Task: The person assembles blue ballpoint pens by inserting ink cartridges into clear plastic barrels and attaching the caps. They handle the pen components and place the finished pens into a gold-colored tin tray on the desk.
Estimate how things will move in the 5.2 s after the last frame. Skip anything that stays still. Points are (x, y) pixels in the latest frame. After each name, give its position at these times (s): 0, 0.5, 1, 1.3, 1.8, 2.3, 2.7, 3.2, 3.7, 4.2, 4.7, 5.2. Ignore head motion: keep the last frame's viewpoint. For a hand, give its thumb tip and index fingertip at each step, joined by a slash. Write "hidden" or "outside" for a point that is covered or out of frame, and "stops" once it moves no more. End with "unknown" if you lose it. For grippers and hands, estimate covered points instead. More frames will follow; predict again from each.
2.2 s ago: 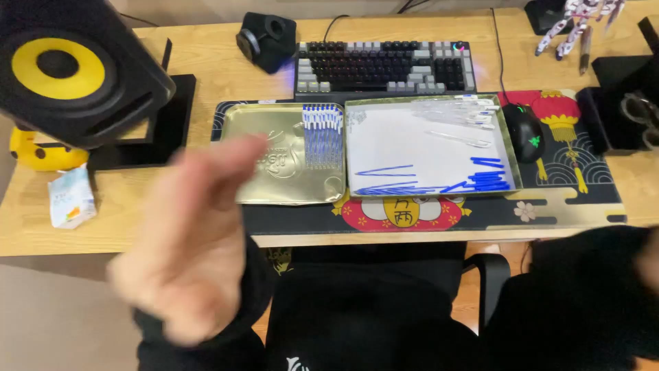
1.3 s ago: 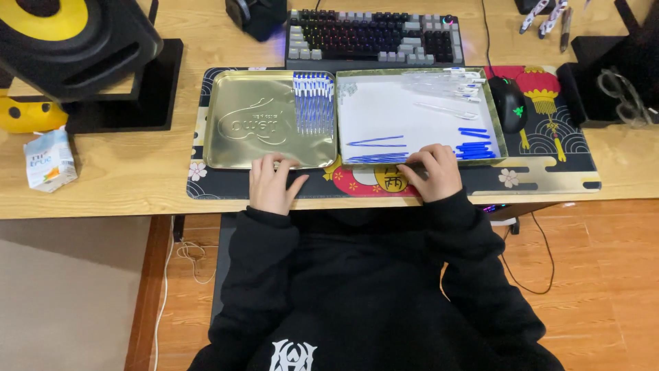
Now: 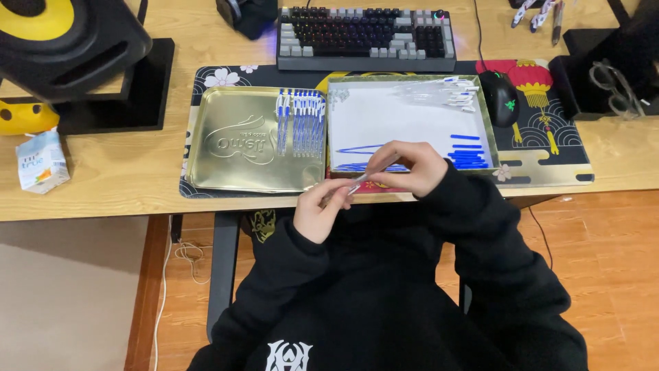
clear pen barrel: (352, 187) (344, 202) (328, 219) (340, 212) (344, 211) (345, 211) (340, 207) (357, 213) (357, 213) (358, 214) (354, 207) (354, 206)
left hand: (346, 188)/(349, 175) (319, 179)/(327, 179) (332, 177)/(342, 189) (354, 191)/(360, 198) (366, 199)/(369, 199) (367, 200)/(371, 200) (356, 193)/(363, 191) (374, 209)/(377, 193) (372, 206)/(378, 193) (374, 207)/(381, 196) (371, 205)/(371, 195) (370, 206)/(371, 195)
right hand: (372, 178)/(369, 166) (346, 131)/(345, 114) (345, 118)/(338, 108) (343, 118)/(336, 104) (352, 115)/(349, 109) (351, 110)/(347, 108) (359, 120)/(358, 112) (384, 195)/(399, 191) (386, 198)/(401, 191) (379, 200)/(395, 192) (383, 182)/(387, 172) (379, 146)/(380, 142)

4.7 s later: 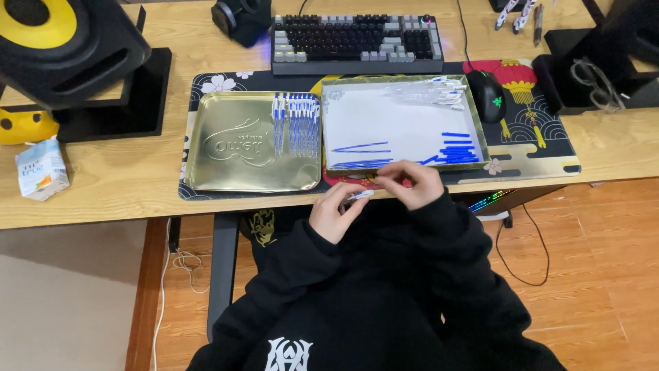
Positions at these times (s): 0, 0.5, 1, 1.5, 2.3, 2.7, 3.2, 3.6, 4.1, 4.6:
blue ink cartridge: (360, 145) (360, 145) (360, 134) (365, 191) (397, 209) (397, 209) hidden hidden hidden hidden
blue pen cap: (455, 134) (455, 134) (455, 134) (455, 134) (455, 134) (455, 134) (455, 134) (454, 137) (374, 148) (372, 142)
left hand: (367, 199)/(366, 189) (365, 200)/(367, 188) (363, 198)/(363, 186) (353, 195)/(359, 184) (366, 205)/(367, 199) stops
right hand: (377, 177)/(381, 167) (373, 144)/(374, 141) (381, 141)/(383, 137) (402, 200)/(400, 190) (425, 188)/(416, 185) (425, 190)/(417, 187) (418, 159)/(417, 149) (453, 137)/(454, 134) (376, 157)/(379, 147) (376, 152)/(376, 143)

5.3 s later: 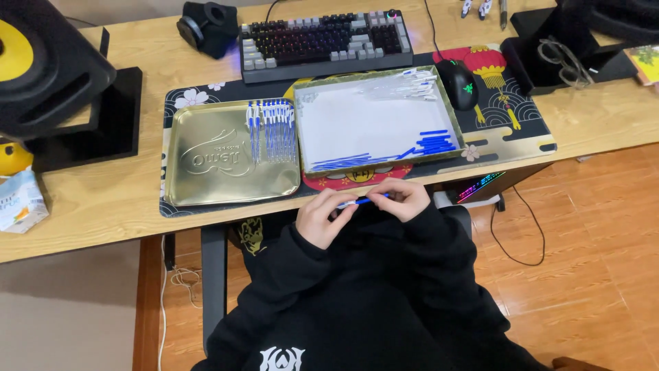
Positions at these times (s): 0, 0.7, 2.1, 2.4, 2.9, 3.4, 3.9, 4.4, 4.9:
clear pen barrel: (340, 206) (330, 206) (329, 205) (327, 198) (318, 210) (328, 213) (273, 195) (245, 194) (251, 193)
blue pen cap: (367, 199) (361, 197) (344, 190) (334, 186) (293, 191) (300, 188) (230, 187) (198, 191) (211, 185)
black computer mouse: (458, 85) (458, 85) (467, 78) (491, 108) (484, 107) (471, 107) (474, 107) (472, 107) (478, 111)
left hand: (355, 206)/(357, 197) (352, 201)/(352, 196) (343, 196)/(345, 189) (339, 193)/(339, 189) (289, 181)/(309, 208) (306, 179)/(310, 184) (235, 175)/(248, 174) (202, 179)/(215, 168) (210, 178)/(219, 165)
right hand: (370, 196)/(369, 192) (363, 201)/(361, 188) (463, 89)/(475, 61) (487, 118)/(501, 95) (477, 113)/(488, 93) (469, 111)/(477, 92) (471, 113)/(483, 88) (472, 115)/(483, 91) (477, 116)/(483, 97)

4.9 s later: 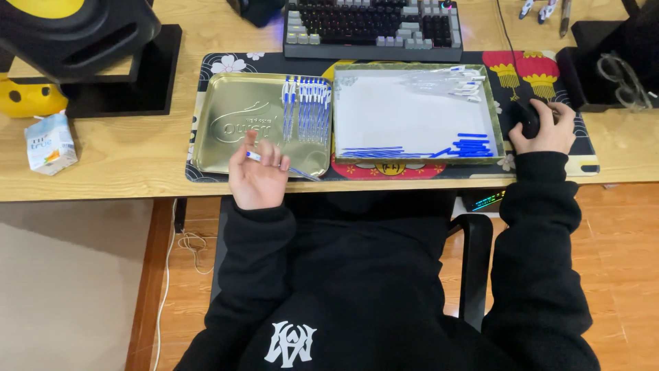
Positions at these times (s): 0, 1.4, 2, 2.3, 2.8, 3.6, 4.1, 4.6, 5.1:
clear pen barrel: (282, 168) (295, 168) (295, 162) (300, 164) (304, 159) (303, 150) (294, 160) (300, 164) (302, 162)
blue pen cap: (248, 154) (270, 135) (282, 127) (286, 135) (271, 134) (261, 149) (263, 132) (269, 133) (276, 129)
black computer mouse: (524, 118) (525, 117) (540, 107) (548, 107) (547, 105) (529, 126) stops
left hand: (244, 146)/(255, 135) (282, 148)/(293, 128) (290, 149)/(301, 136) (298, 156)/(299, 141) (295, 151)/(295, 142) (283, 147)/(283, 143) (280, 145)/(286, 142) (286, 147)/(293, 143) (289, 145)/(275, 122)
right hand: (519, 124)/(530, 104) (520, 123)/(535, 103) (535, 113)/(550, 95) (541, 112)/(557, 95) (539, 113)/(557, 93) (521, 135)/(538, 117) stops

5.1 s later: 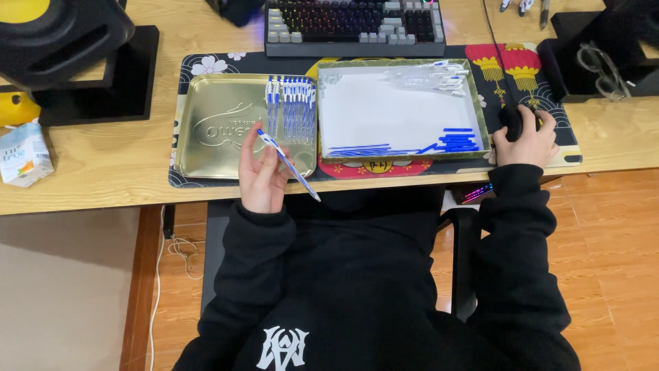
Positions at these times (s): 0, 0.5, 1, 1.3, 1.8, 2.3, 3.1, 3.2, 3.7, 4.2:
clear pen barrel: (288, 165) (294, 169) (293, 167) (284, 156) (263, 123) (230, 113) (263, 106) (264, 109) stops
blue pen cap: (261, 132) (261, 140) (260, 139) (241, 140) (271, 169) hidden hidden hidden hidden hidden
black computer mouse: (513, 123) (509, 113) (489, 111) (490, 111) (489, 115) (488, 115) (486, 115) (486, 116) (488, 113) (485, 102)
left hand: (274, 148)/(260, 124) (276, 153)/(264, 137) (278, 154)/(286, 145) (264, 148)/(267, 141) (267, 146)/(259, 137) (230, 126)/(226, 119) (264, 123)/(259, 113) (266, 123)/(262, 114) (271, 121)/(264, 116) (279, 127)/(272, 116)
right hand: (505, 130)/(519, 109) (502, 119)/(518, 98) (479, 115)/(486, 93) (483, 116)/(491, 95) (485, 120)/(493, 99) (484, 120)/(492, 99) (484, 120)/(491, 99) (484, 120)/(491, 99) (485, 120)/(492, 98) (482, 108)/(491, 88)

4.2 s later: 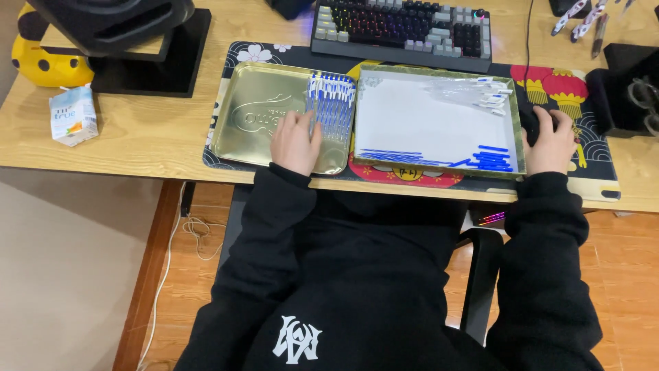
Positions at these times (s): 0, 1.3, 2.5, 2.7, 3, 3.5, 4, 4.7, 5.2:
black computer mouse: (530, 125) (530, 125) (542, 135) stops
clear pen barrel: hidden hidden hidden hidden (462, 101) (380, 155) (355, 178) (377, 177) (368, 178)
left hand: (318, 122)/(312, 111) (401, 146)/(391, 139) (388, 153)/(384, 154) (396, 153)/(391, 154) (400, 149)/(403, 145) (394, 168)/(401, 150) (359, 177)/(372, 158) (378, 189)/(380, 160) (379, 181)/(383, 164)
right hand: (523, 131)/(535, 111) (522, 131)/(534, 111) (499, 106)/(504, 104) (486, 110)/(499, 103) (486, 108)/(494, 104) (402, 168)/(396, 163) (418, 127)/(416, 125) (370, 108)/(364, 100) (371, 131)/(372, 125)

